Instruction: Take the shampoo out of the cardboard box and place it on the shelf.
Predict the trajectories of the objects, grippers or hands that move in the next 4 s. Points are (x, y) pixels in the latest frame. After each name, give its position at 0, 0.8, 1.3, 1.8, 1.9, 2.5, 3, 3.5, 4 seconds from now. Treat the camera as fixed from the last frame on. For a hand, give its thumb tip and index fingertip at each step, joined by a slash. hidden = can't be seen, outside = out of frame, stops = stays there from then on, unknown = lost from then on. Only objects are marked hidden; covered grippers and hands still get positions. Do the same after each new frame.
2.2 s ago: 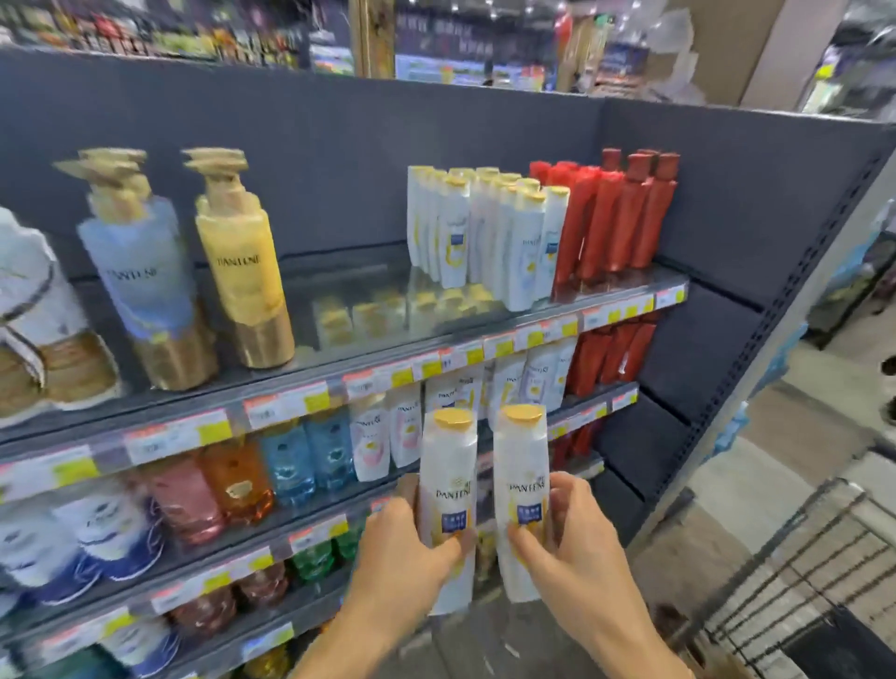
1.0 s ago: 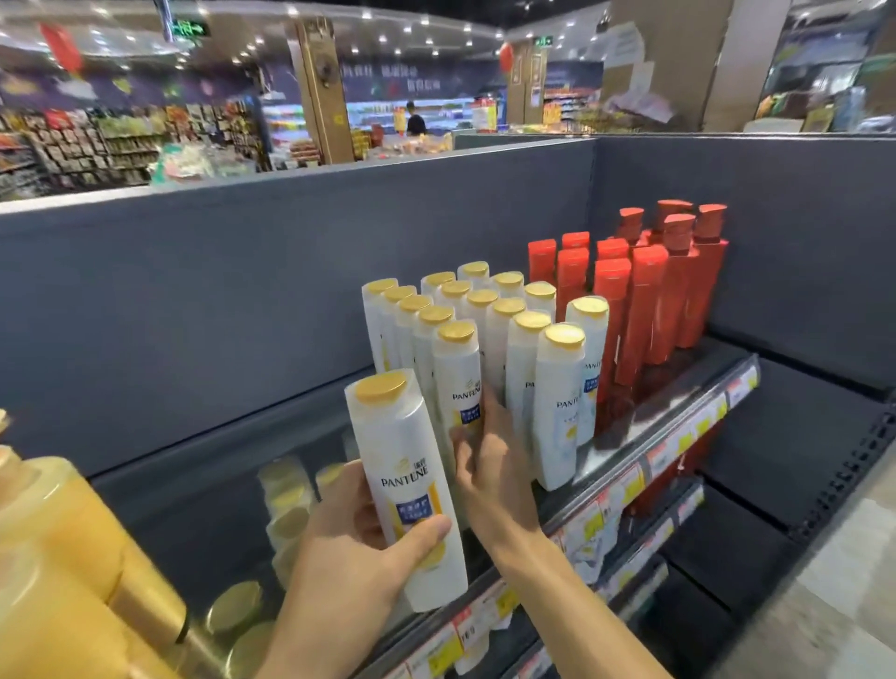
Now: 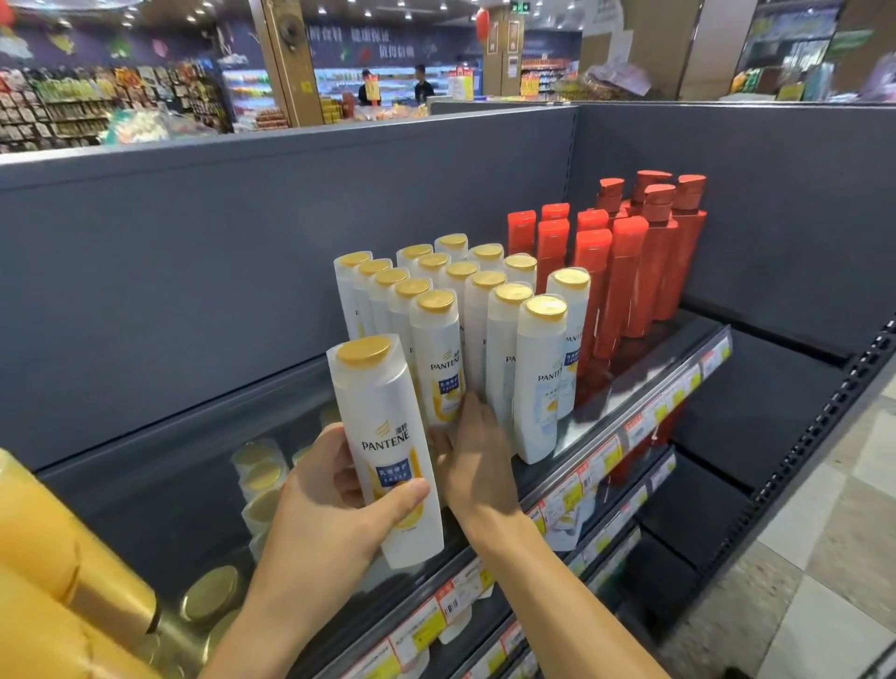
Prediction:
white Pantene bottle with blue label: (440, 358) (413, 337) (413, 337) (413, 337) (413, 337) (413, 337) (413, 337) (413, 337) hidden
white Pantene bottle with blue label: (388, 451) (423, 392) (447, 406) (456, 391) (458, 389) (470, 382) (471, 389) stops
left hand: (434, 485)/(392, 430) (456, 423)/(424, 376) (475, 456)/(442, 413) (474, 449)/(447, 416) (473, 448)/(448, 418) (483, 450)/(453, 418) (443, 528)/(407, 479) outside outside
right hand: (432, 423)/(455, 396) (459, 491)/(476, 464) (469, 510)/(490, 463) (471, 511)/(494, 472) (472, 511)/(493, 473) (475, 514)/(499, 472) (475, 590)/(496, 507) outside outside

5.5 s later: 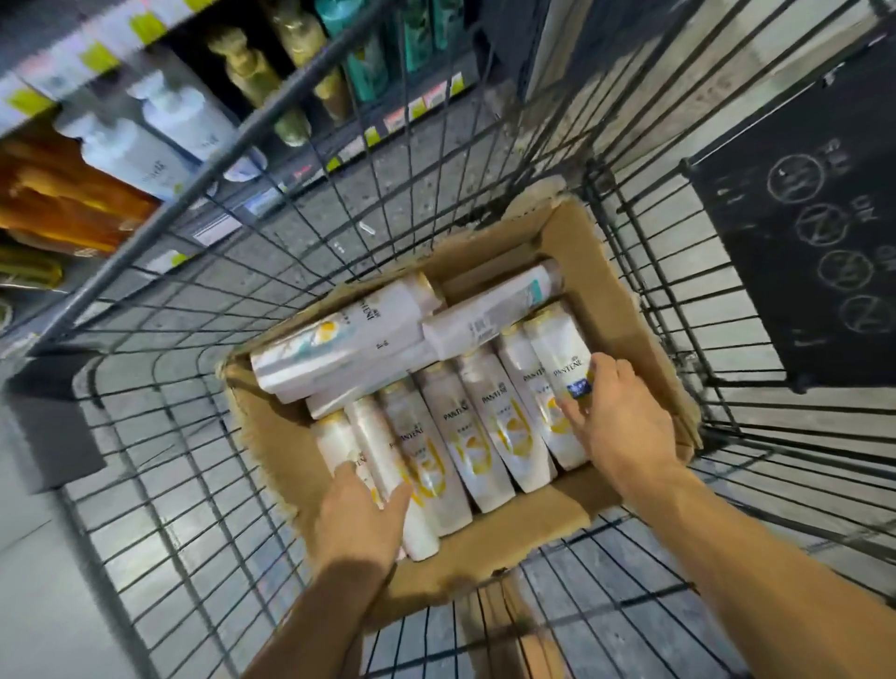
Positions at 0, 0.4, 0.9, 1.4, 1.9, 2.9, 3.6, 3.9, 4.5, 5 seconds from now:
white Pantene bottle with blue label: (568, 367) (569, 369) (571, 385) hidden hidden hidden hidden hidden hidden hidden
white Pantene bottle with yellow label: (389, 473) (389, 464) (417, 436) hidden hidden hidden hidden hidden hidden hidden
left hand: (408, 480)/(360, 469) (418, 470)/(371, 457) (440, 455)/(407, 399) unknown

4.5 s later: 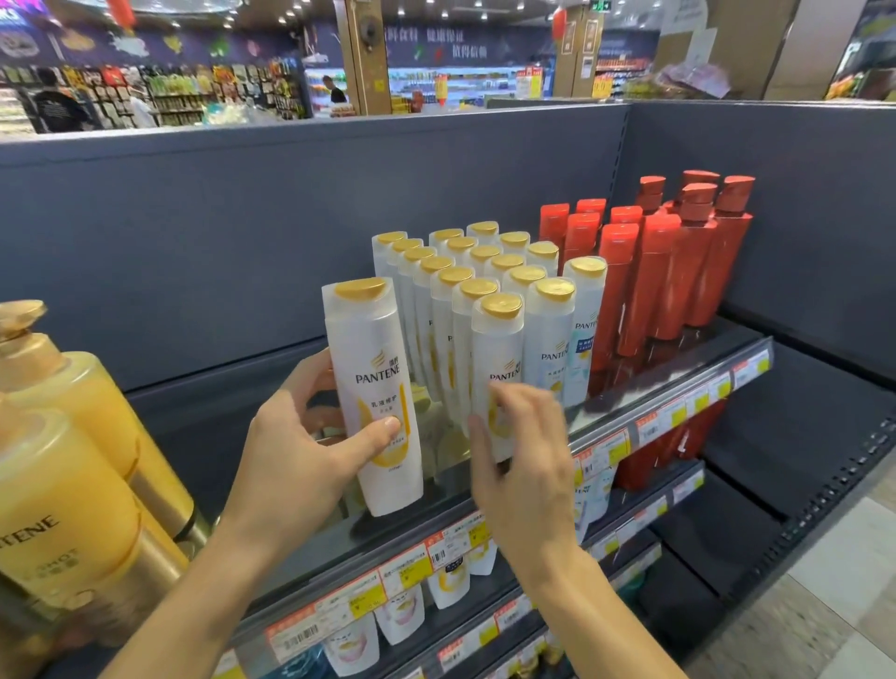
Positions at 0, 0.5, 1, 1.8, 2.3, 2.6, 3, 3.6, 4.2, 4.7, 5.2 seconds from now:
white Pantene bottle with yellow label: (375, 396) (330, 315) (366, 328) (366, 318) stops
left hand: (403, 423)/(369, 349) (349, 321)/(314, 279) (375, 336)/(355, 297) (384, 344)/(356, 304) (502, 581)/(471, 489) outside outside outside outside outside outside
right hand: (471, 413)/(489, 381) (361, 461)/(383, 416) (376, 422)/(362, 468) (375, 458)/(392, 438) (482, 648)/(510, 551) outside outside outside outside outside outside

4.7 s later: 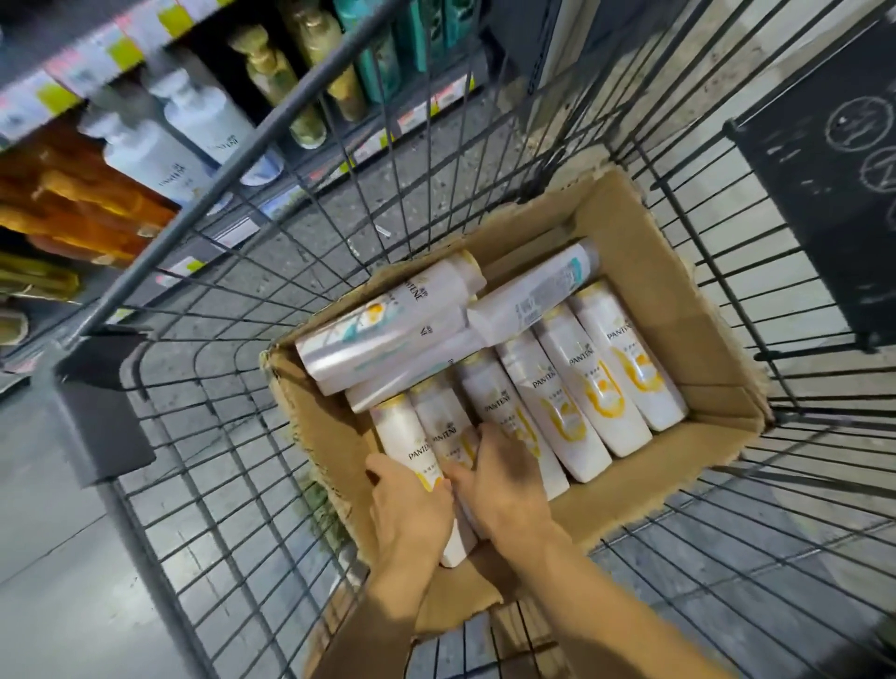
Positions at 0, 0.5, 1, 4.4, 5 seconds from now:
white Pantene bottle with yellow label: (449, 437) (493, 466) hidden hidden hidden
white Pantene bottle with yellow label: (417, 469) (379, 445) hidden hidden hidden
left hand: (445, 473)/(397, 465) (408, 508)/(353, 437) unknown
right hand: (446, 449)/(474, 433) (469, 454)/(531, 440) unknown

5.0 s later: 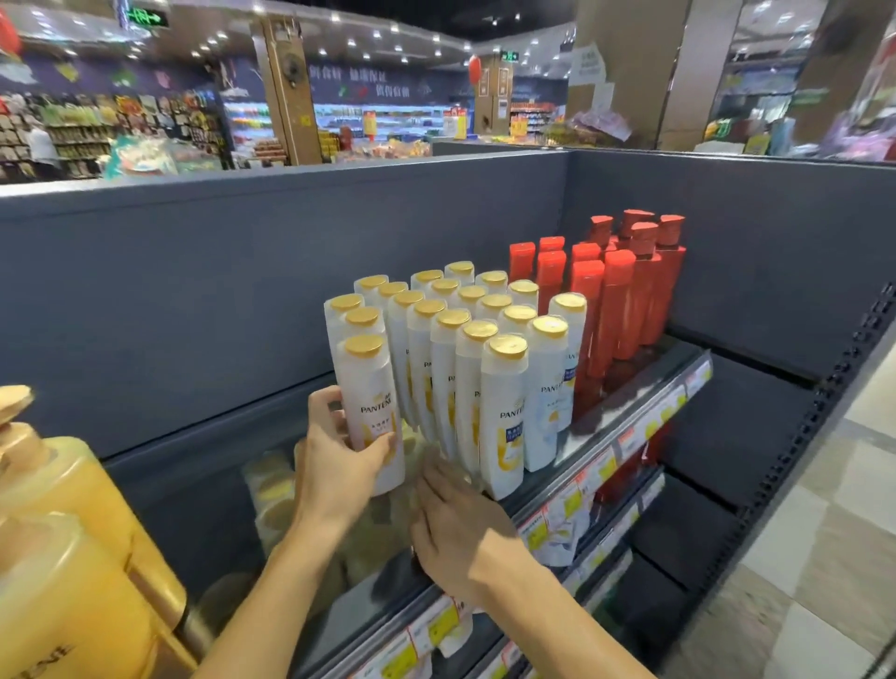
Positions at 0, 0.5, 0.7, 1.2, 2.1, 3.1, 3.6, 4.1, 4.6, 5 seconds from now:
white Pantene bottle with yellow label: (371, 413) (382, 402) (383, 402) (390, 394) (380, 364) stops
left hand: (402, 434)/(361, 392) (409, 442)/(379, 410) (411, 441)/(382, 410) (391, 420)/(388, 403) (413, 505)/(377, 456) outside outside outside outside outside
right hand: (417, 492)/(420, 473) (415, 524)/(412, 507) (412, 526)/(412, 508) (413, 540)/(413, 530) (440, 543)/(445, 516) outside outside outside outside outside

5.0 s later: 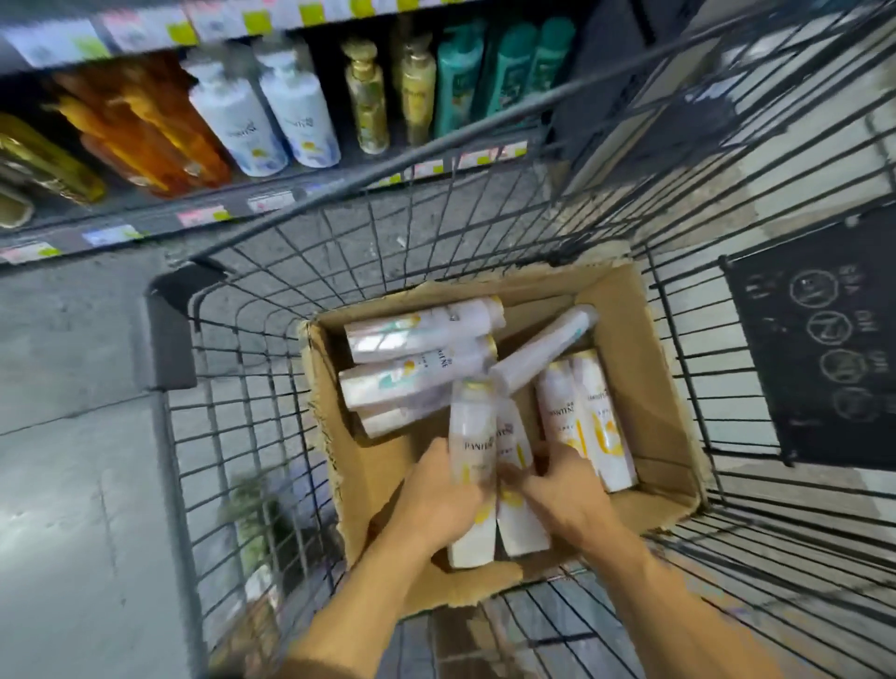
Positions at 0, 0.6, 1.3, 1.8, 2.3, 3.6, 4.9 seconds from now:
white Pantene bottle with yellow label: (473, 469) outside hidden hidden hidden hidden hidden

